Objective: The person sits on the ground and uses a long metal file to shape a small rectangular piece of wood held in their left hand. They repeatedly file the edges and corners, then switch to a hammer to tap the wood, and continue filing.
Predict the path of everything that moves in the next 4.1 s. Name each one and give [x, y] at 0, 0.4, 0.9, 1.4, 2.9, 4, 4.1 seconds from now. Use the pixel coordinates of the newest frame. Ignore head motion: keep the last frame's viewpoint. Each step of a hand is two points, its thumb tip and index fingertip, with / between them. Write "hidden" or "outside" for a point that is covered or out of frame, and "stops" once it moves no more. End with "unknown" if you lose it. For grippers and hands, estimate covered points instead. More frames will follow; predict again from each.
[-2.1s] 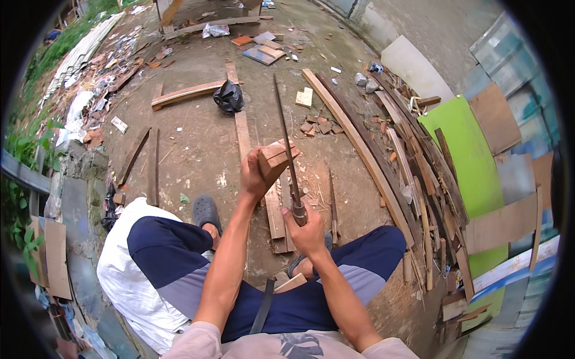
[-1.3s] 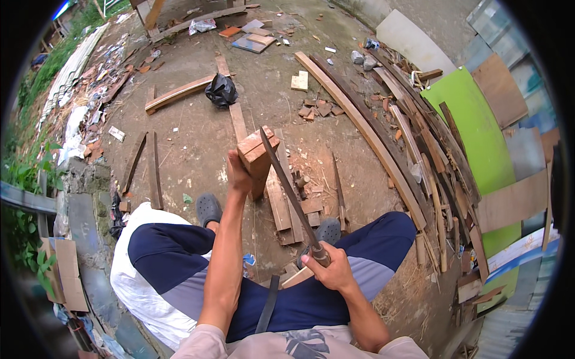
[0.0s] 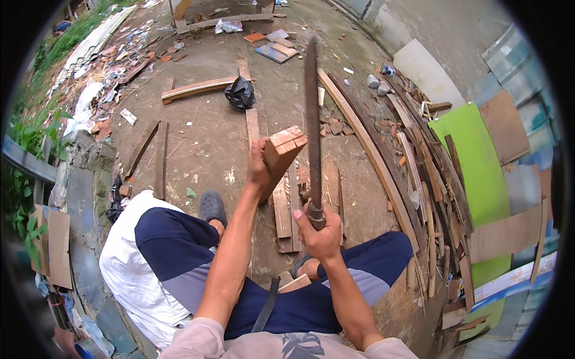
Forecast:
long rusty machete with wooden handle: [314, 144] [298, 147] [355, 138] [299, 149] [300, 184] [325, 92] [324, 93]
left hand: [251, 140]/[276, 139] [258, 138]/[277, 137] [257, 139]/[276, 139] [260, 139]/[278, 138] [262, 139]/[280, 139] [278, 160]/[272, 140] [280, 163]/[273, 141]
right hand: [296, 213]/[304, 221] [290, 205]/[295, 211] [313, 215]/[317, 222] [288, 211]/[294, 217] [285, 242]/[292, 248] [299, 146]/[300, 142] [299, 146]/[300, 142]

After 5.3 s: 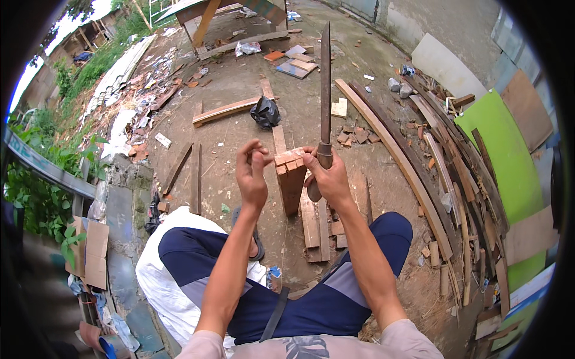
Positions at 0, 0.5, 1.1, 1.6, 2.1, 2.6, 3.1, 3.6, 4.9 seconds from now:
long rusty machete with wooden handle: [325, 106] [351, 128] [306, 209] [309, 212] [313, 213] [318, 217] [308, 227] [305, 231] [401, 180]
wooden beam with notched end: [290, 180] [285, 170] [277, 172] [279, 172] [279, 173] [282, 174] [284, 176] [279, 182] [265, 184]
left hand: [258, 154]/[256, 140] [274, 136]/[280, 137] [262, 141]/[270, 140] [261, 143]/[270, 142] [262, 142]/[274, 143] [261, 143]/[275, 142] [264, 141]/[269, 141] [256, 150]/[265, 148] [231, 152]/[251, 151]
right hand: [306, 154]/[306, 151] [335, 179]/[341, 182] [316, 269]/[321, 268] [321, 272]/[328, 269] [324, 271]/[326, 273] [328, 276]/[336, 273] [299, 275]/[304, 282] [303, 283]/[308, 285] [362, 212]/[368, 219]

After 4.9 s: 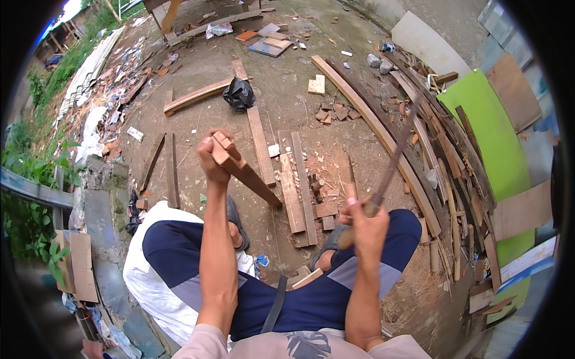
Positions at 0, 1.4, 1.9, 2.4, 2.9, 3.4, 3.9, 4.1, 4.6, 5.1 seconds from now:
long rusty machete with wooden handle: [394, 162] [303, 226] [303, 220] [323, 231] [306, 222] [293, 221] [336, 212] [338, 211] [289, 191] [296, 201]
wooden beam with notched end: [244, 172] [263, 181] [271, 172] [263, 166] [255, 182] [260, 180] [260, 181] [253, 188] [243, 193] [241, 191]
left hand: [205, 141]/[226, 136] [237, 163]/[266, 162] [244, 160]/[268, 154] [240, 162]/[254, 152] [247, 171]/[257, 171] [252, 168]/[265, 168] [229, 168]/[253, 163] [245, 175]/[257, 177] [183, 205]/[211, 164] [203, 195]/[216, 164]
right hand: [352, 197]/[358, 204] [321, 288]/[333, 279] [311, 287]/[316, 282] [318, 268]/[313, 276] [326, 282]/[335, 281] [309, 286]/[318, 279] [325, 257]/[325, 264] [328, 254]/[330, 261] [291, 245]/[301, 241] [293, 244]/[300, 243]

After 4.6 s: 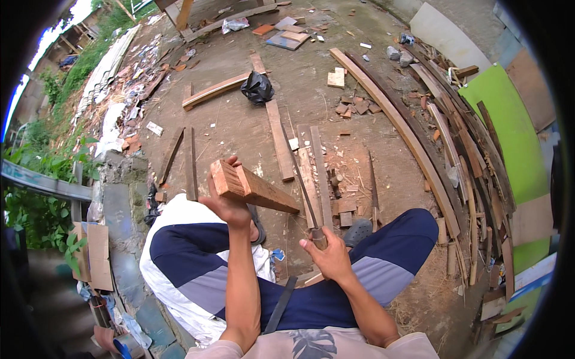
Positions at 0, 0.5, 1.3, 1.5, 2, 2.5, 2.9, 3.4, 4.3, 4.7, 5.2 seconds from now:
long rusty machete with wooden handle: [302, 187] [311, 196] [301, 194] [290, 195] [255, 190] [269, 172] [271, 169] [267, 161] [255, 183] [240, 184] [271, 148]
wooden beam with notched end: [254, 188] [251, 187] [247, 177] [245, 179] [251, 184] [251, 187] [245, 184] stops
left hand: [194, 201]/[222, 160] [212, 192]/[227, 160] [233, 189]/[235, 163] [230, 189]/[233, 167] [234, 198]/[242, 180] [231, 200]/[240, 182] [218, 200]/[228, 179] [218, 198]/[227, 177] [214, 196]/[225, 178] stops
right hand: [302, 242]/[313, 238] [306, 240]/[314, 239] [303, 241]/[312, 241] [293, 245]/[299, 241] [269, 241]/[277, 238] [273, 242]/[279, 239] [275, 236]/[280, 240] [266, 235]/[272, 237] [268, 231]/[275, 237] [261, 236]/[268, 238] [266, 227]/[273, 234]

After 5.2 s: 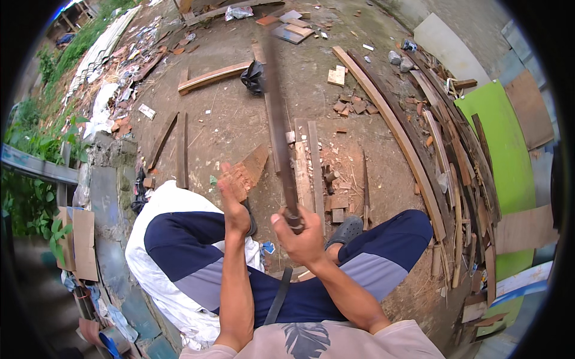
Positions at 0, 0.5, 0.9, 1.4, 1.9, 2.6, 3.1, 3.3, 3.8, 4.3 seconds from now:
long rusty machete with wooden handle: [281, 139] [263, 182] [245, 178] [260, 165] [310, 149] [299, 149] [249, 171] [299, 148] [245, 165] [254, 156]
left hand: [216, 182]/[227, 165] [224, 179]/[236, 162] [223, 178]/[235, 162] [223, 178]/[233, 162] [229, 173]/[238, 158] [223, 175]/[233, 161] [228, 171]/[237, 158] [229, 173]/[239, 158] [224, 161]/[237, 150] [218, 163]/[235, 151]
right hand: [271, 220]/[276, 226] [267, 223]/[274, 227] [266, 226]/[272, 228] [268, 226]/[274, 230] [277, 220]/[282, 228] [269, 224]/[275, 227] [268, 224]/[276, 228] [276, 224]/[282, 227] [264, 217]/[271, 221] [259, 213]/[270, 223]

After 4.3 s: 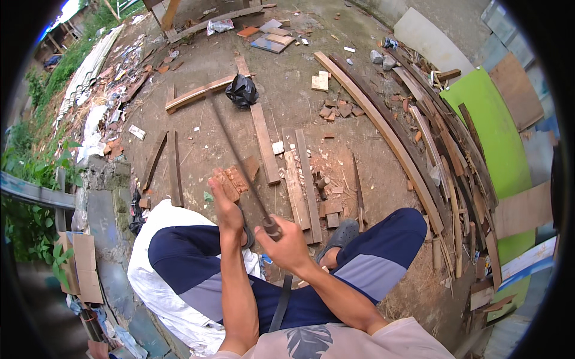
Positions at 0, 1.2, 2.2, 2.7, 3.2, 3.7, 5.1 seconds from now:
long rusty machete with wooden handle: [243, 171] [279, 175] [285, 146] [235, 181] [258, 164] [258, 185] [254, 193]
left hand: [209, 180]/[224, 166] [222, 175]/[235, 163] [209, 181]/[223, 168] [213, 179]/[228, 166] [211, 183]/[231, 168] [213, 179]/[226, 167] [217, 181]/[229, 168]
right hand: [252, 226]/[264, 235] [263, 226]/[270, 230] [265, 225]/[267, 230] [259, 231]/[267, 232] [261, 225]/[266, 233] [257, 224]/[266, 231] [254, 222]/[261, 228]

